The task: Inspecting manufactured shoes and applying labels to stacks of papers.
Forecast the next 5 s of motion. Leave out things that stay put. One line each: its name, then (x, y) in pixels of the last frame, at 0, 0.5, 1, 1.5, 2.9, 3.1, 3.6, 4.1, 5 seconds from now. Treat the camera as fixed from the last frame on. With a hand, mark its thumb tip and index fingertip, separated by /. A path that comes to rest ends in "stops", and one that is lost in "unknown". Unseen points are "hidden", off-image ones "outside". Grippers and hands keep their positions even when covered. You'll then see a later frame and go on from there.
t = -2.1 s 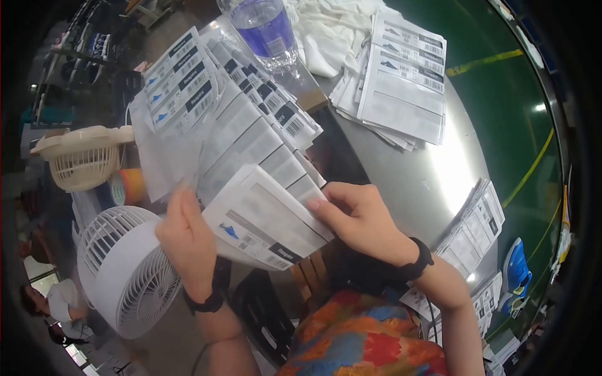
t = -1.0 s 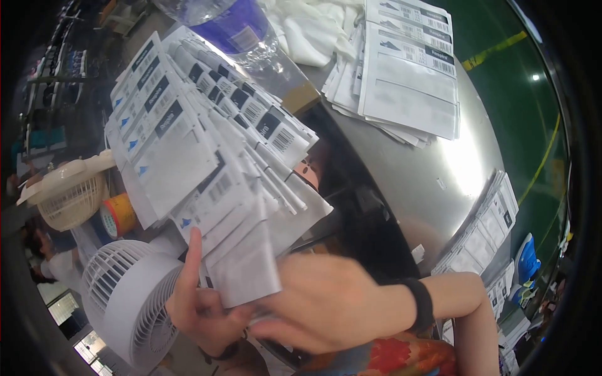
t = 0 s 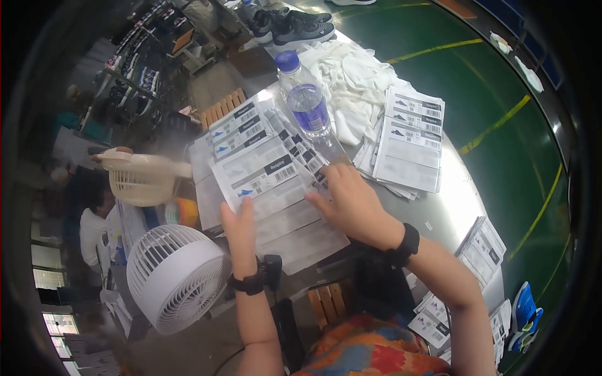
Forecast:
stack of label sheets with blue shoe pictures: (263, 188) (265, 189) (346, 198) (455, 270) (473, 275) (490, 272) (494, 310) (481, 313) (454, 316)
left hand: (247, 197)/(239, 200) (244, 207)/(238, 197) (309, 246)/(303, 214) (431, 280)/(444, 255) (444, 251)/(447, 243) (446, 254)/(448, 241) (477, 274)/(466, 250) (448, 311)/(462, 288) (429, 294)/(448, 278)
right hand: (313, 197)/(327, 176) (317, 223)/(319, 197) (449, 239)/(461, 209) (464, 258)/(468, 256) (496, 261)/(484, 265) (531, 251)/(518, 253) (534, 285)/(524, 291) (515, 305)/(500, 319) (480, 319)/(480, 315)

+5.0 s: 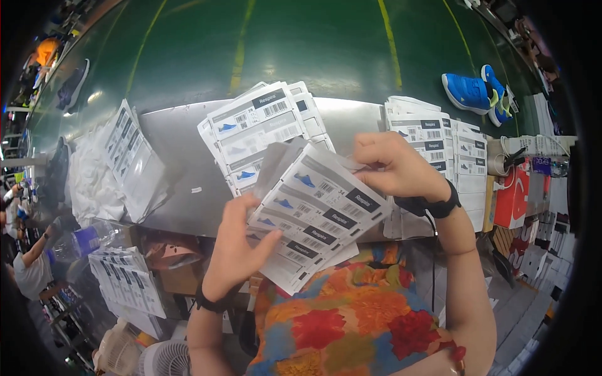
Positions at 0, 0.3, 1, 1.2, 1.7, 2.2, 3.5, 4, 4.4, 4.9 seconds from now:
stack of label sheets with blue shoe pictures: (315, 214) (249, 194) (247, 182) (249, 193) (222, 227) (296, 206) (353, 171) (353, 163) (290, 157) (269, 76)
white elastic loop with tag: hidden hidden hidden hidden (245, 256) (302, 10) (403, 36) stops
thin rubber band: hidden hidden (372, 163) hidden hidden hidden hidden hidden hidden (457, 176)
blue sneaker: (467, 93) (467, 93) (467, 93) (467, 93) (467, 93) (467, 93) (467, 93) (467, 93) (496, 108) (516, 111)
left hand: (266, 228)/(258, 200) (221, 215)/(218, 195) (228, 210)/(220, 187) (220, 225)/(216, 197) (234, 230)/(257, 186) (267, 204)/(285, 191) (321, 200)/(331, 159) (320, 191)/(332, 155) (275, 189)/(281, 161) (254, 179)/(222, 124)
right hand: (353, 178)/(353, 171) (364, 114)/(353, 115) (355, 141)/(351, 145) (302, 175)/(282, 158) (267, 232)/(254, 223) outside (403, 193)/(389, 194) (459, 97)/(433, 89) (474, 84)/(487, 86) (418, 267)/(404, 72)

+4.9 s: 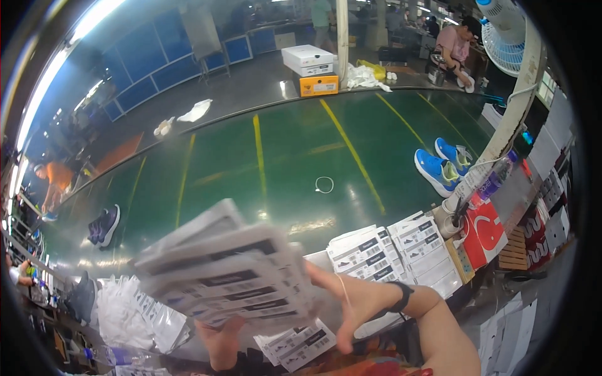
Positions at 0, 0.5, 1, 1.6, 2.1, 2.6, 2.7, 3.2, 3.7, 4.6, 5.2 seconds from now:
stack of label sheets with blue shoe pictures: (230, 273) (256, 291) (248, 296) (267, 341) (284, 351) (262, 284) (236, 314) outside hidden hidden hidden
white elastic loop with tag: (324, 185) (324, 185) (324, 185) (324, 185) (324, 185) (324, 185) (324, 185) (324, 185) (359, 175) hidden hidden
thin rubber band: (344, 291) (310, 281) (323, 285) hidden hidden (271, 320) (247, 334) hidden hidden hidden hidden
left hand: (238, 321)/(216, 293) (258, 310)/(227, 289) (221, 338)/(140, 316) (286, 340)/(291, 334) outside (266, 346)/(258, 327) (245, 360)/(238, 344) outside outside (252, 261)/(253, 256) (237, 250)/(246, 248)
right hand: (335, 348)/(296, 248) (285, 308)/(275, 264) (283, 310)/(281, 283) (305, 334)/(289, 325) (338, 335)/(317, 314) (277, 308)/(270, 271) (266, 329)/(248, 292) (293, 264)/(281, 250) (360, 188)/(359, 186) (352, 262)/(349, 263) (384, 191)/(384, 184)

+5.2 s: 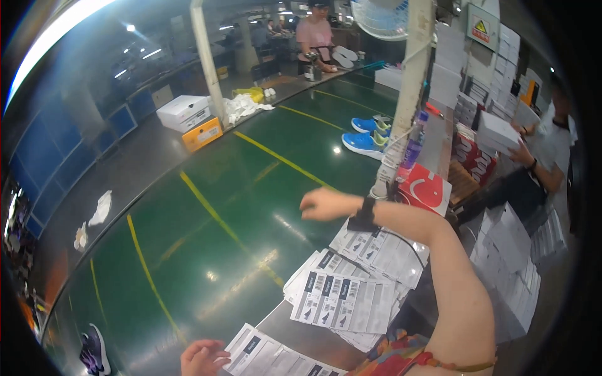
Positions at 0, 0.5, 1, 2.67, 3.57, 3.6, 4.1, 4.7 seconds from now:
left hand: (207, 350)/(214, 342) (282, 316)/(290, 311) (276, 314)/(284, 309) (302, 300)/(306, 301) (304, 300)/(307, 300) (305, 299)/(308, 299) (305, 299)/(309, 298) (311, 301)/(314, 302)
right hand: (305, 216)/(303, 209) (348, 293)/(342, 285) (319, 354)/(313, 347) (319, 364)/(310, 353) (318, 365)/(304, 351) (318, 365)/(305, 351) (320, 365)/(306, 350) (321, 371)/(309, 352)

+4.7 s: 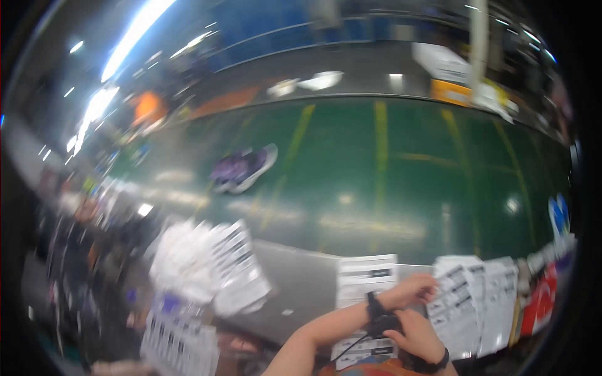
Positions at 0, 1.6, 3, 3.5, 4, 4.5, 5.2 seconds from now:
right hand: (385, 335)/(395, 313) (368, 346)/(383, 322) (358, 339)/(372, 316) (358, 337)/(369, 317) (367, 327)/(372, 323) (373, 323)/(380, 314) (368, 326)/(374, 323)

